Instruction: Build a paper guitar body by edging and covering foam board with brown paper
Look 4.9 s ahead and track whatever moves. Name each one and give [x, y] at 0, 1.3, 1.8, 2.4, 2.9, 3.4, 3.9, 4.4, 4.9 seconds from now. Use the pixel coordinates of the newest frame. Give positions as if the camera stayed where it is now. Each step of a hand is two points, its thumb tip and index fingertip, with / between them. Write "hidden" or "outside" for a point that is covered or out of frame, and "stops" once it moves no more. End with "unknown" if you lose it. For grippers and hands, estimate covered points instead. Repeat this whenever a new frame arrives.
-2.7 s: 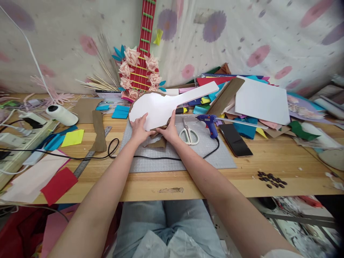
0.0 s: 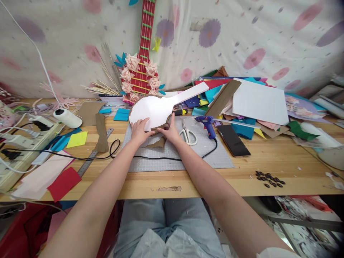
blue hot glue gun: [207, 124] [207, 124] [207, 124] [207, 124] [207, 122] [207, 116] [207, 108] [170, 117] [170, 116]
cut-out brown paper scrap: [157, 143] [171, 133] [175, 145] stops
left hand: [154, 131]/[149, 118] [148, 134]/[151, 124] [132, 130]/[141, 122] [137, 127]/[141, 120] [153, 132]/[156, 127] [152, 133]/[148, 122] [153, 134]/[151, 123] stops
right hand: [158, 128]/[173, 113] [181, 115]/[183, 116] [179, 134]/[177, 131] [208, 133]/[216, 138] [200, 127]/[205, 127] unknown

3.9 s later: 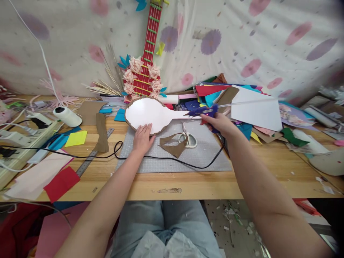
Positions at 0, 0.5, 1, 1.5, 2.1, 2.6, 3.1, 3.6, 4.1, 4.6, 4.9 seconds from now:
blue hot glue gun: [208, 112] [172, 119] [172, 118] [168, 119] [168, 118] [176, 119] [181, 122] stops
left hand: [154, 135]/[152, 124] [155, 135]/[151, 124] [154, 134]/[152, 125] [158, 133]/[152, 124] [158, 134]/[152, 124] [155, 134]/[151, 123] [155, 130]/[150, 118] [155, 130]/[151, 119] [151, 126]/[150, 121] [143, 120]/[144, 124] [143, 116]/[143, 124]
right hand: [200, 115]/[202, 122] [166, 124]/[174, 127] [167, 123]/[176, 127] [164, 126]/[172, 128] [164, 125]/[174, 127] [171, 122]/[175, 126] [176, 124]/[176, 130] stops

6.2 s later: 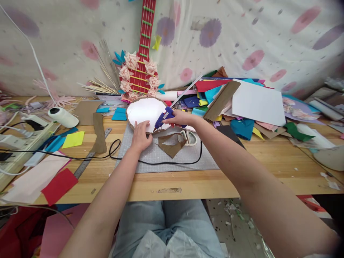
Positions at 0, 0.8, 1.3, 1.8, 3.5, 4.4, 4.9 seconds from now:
blue hot glue gun: [166, 116] [167, 116] [171, 115] [175, 114] [108, 117] [106, 128] [106, 131]
left hand: [150, 135]/[150, 122] [150, 135]/[151, 122] [150, 135]/[151, 123] [150, 135]/[151, 122] [110, 125]/[107, 127] [110, 135]/[105, 136] [131, 124]/[130, 127]
right hand: [161, 123]/[169, 124] [164, 122]/[172, 122] [168, 122]/[176, 121] [171, 121]/[180, 122] [155, 113]/[158, 118] [161, 126]/[163, 121] [160, 126]/[163, 121]

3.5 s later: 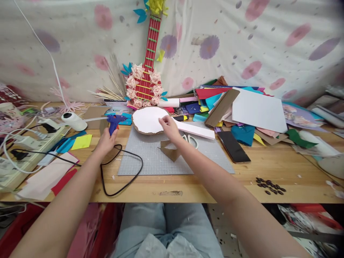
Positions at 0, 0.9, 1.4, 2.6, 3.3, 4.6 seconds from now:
blue hot glue gun: [114, 121] [112, 131] [113, 135] stops
left hand: [116, 129]/[114, 131] [116, 138]/[111, 139] [136, 128]/[134, 131] [158, 135]/[154, 121] [153, 129]/[153, 122] [154, 131]/[150, 129]
right hand: [158, 119]/[161, 123] [164, 131]/[166, 126] [162, 131]/[166, 126] [159, 131]/[165, 129] [165, 128]/[165, 129] [158, 131]/[161, 129]

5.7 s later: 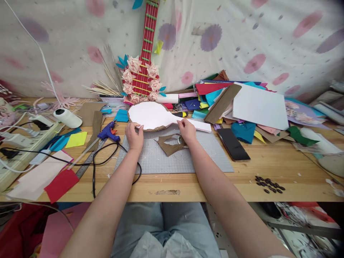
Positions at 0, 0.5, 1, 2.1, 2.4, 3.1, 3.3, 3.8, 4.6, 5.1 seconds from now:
white foam board guitar with brown paper cover: [150, 116] [151, 116] [151, 115] [152, 115] [152, 116] [151, 116] [149, 119] [121, 89] [155, 135] [161, 136]
left hand: [142, 125]/[140, 127] [158, 134]/[158, 128] [143, 120]/[144, 123] [147, 129]/[146, 134] [128, 126]/[131, 126] [126, 123]/[122, 123] [145, 130]/[143, 116] [113, 100]/[107, 96] [139, 122]/[137, 124] [143, 121]/[142, 127]
right hand: [178, 121]/[179, 126] [168, 128]/[166, 126] [167, 129]/[166, 128] [168, 129]/[167, 130] [171, 128]/[171, 121] [182, 122]/[183, 115] [183, 119]/[181, 114] [197, 98]/[196, 93] [169, 114]/[167, 120] [172, 113]/[171, 120]

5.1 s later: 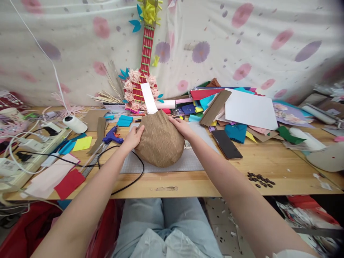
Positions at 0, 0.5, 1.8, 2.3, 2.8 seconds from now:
white foam board guitar with brown paper cover: [160, 138] [162, 140] [159, 144] [159, 121] [148, 129]
left hand: [143, 125]/[142, 130] [145, 123]/[142, 128] [161, 117]/[155, 115] unknown
right hand: [169, 117]/[168, 123] [170, 119]/[171, 125] [165, 121]/[162, 121] [177, 112]/[177, 116] [165, 151]/[164, 141]

